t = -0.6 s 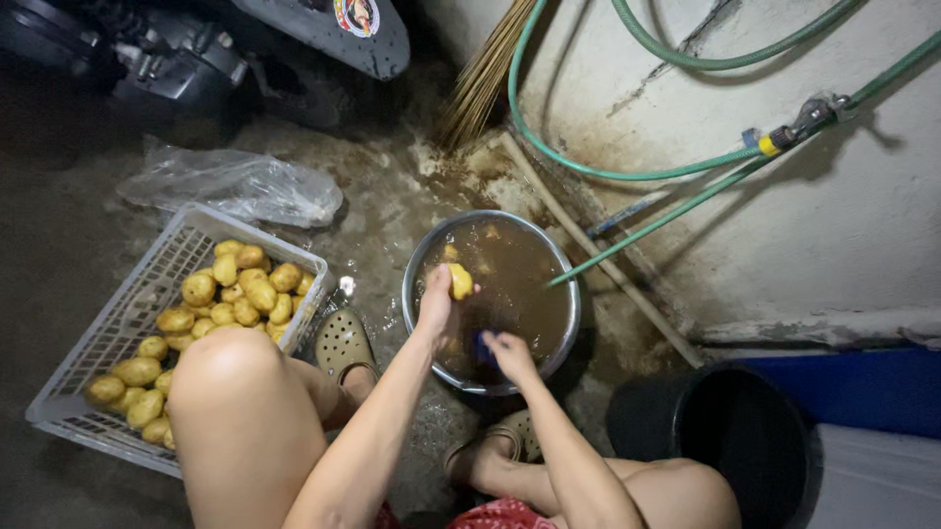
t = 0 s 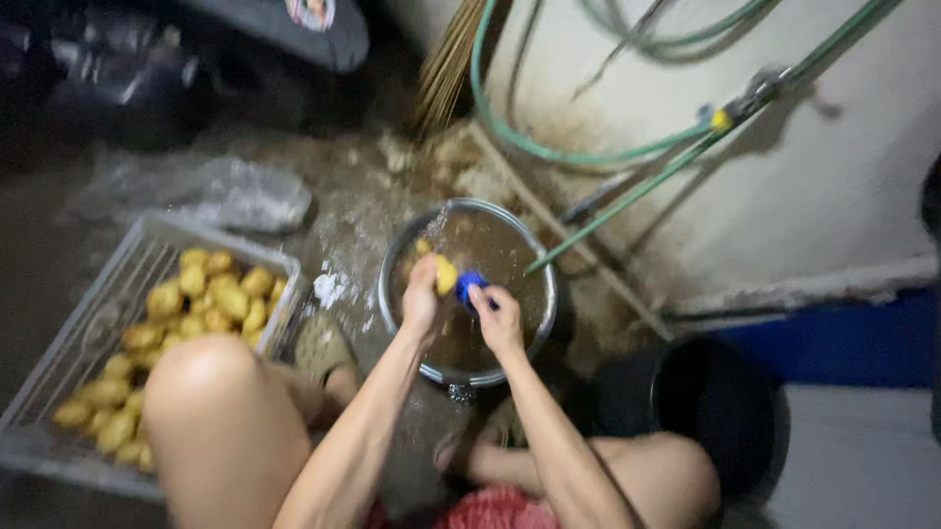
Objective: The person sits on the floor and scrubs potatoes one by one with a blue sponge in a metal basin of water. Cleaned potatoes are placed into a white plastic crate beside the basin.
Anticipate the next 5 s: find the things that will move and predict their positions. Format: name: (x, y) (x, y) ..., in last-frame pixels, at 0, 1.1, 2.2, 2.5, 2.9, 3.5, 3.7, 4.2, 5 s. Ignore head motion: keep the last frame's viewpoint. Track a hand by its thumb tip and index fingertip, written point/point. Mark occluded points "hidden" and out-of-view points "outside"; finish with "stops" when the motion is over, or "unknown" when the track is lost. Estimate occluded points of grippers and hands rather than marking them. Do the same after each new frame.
blue scrubbing sponge: (472, 288) (492, 282) (506, 332) (467, 274) (482, 277) (464, 299) (465, 284) (467, 286) (462, 325)
left hand: (429, 260)/(439, 250) (437, 265)/(448, 256) (426, 262)/(440, 267) (421, 261)/(440, 261) (447, 262)/(466, 266) (417, 262)/(435, 255) (436, 264)/(453, 258) (442, 258)/(460, 249) (408, 251)/(425, 247)
right hand: (471, 291)/(476, 303) (482, 289)/(490, 299) (463, 335)/(475, 325) (483, 276)/(484, 293) (488, 280)/(496, 288) (471, 293)/(471, 310) (472, 289)/(476, 296) (474, 292)/(480, 303) (461, 312)/(465, 330)

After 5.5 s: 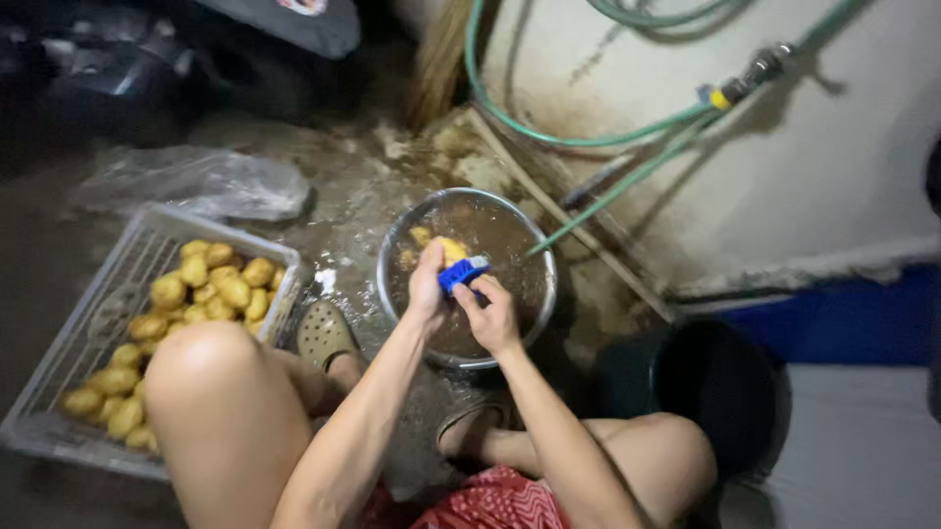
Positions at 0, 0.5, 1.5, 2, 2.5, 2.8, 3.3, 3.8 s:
yellow potato: (450, 254) (440, 254) (449, 258) (432, 266) (449, 268) (433, 266) (436, 254) (307, 253)
blue scrubbing sponge: (462, 273) (468, 317) (502, 281) (465, 270) (489, 271) (502, 322) (477, 271) (497, 283)
left hand: (432, 240)/(448, 236) (426, 243)/(439, 236) (431, 246)/(447, 238) (420, 248)/(439, 240) (436, 249)/(451, 244) (413, 245)/(433, 248) (421, 242)/(438, 236) (262, 255)/(298, 231)
right hand: (474, 279)/(473, 277) (460, 314)/(471, 321) (482, 290)/(495, 290) (474, 274)/(477, 285) (480, 271)/(493, 275) (461, 327)/(479, 323) (468, 280)/(475, 289) (498, 274)/(503, 293)

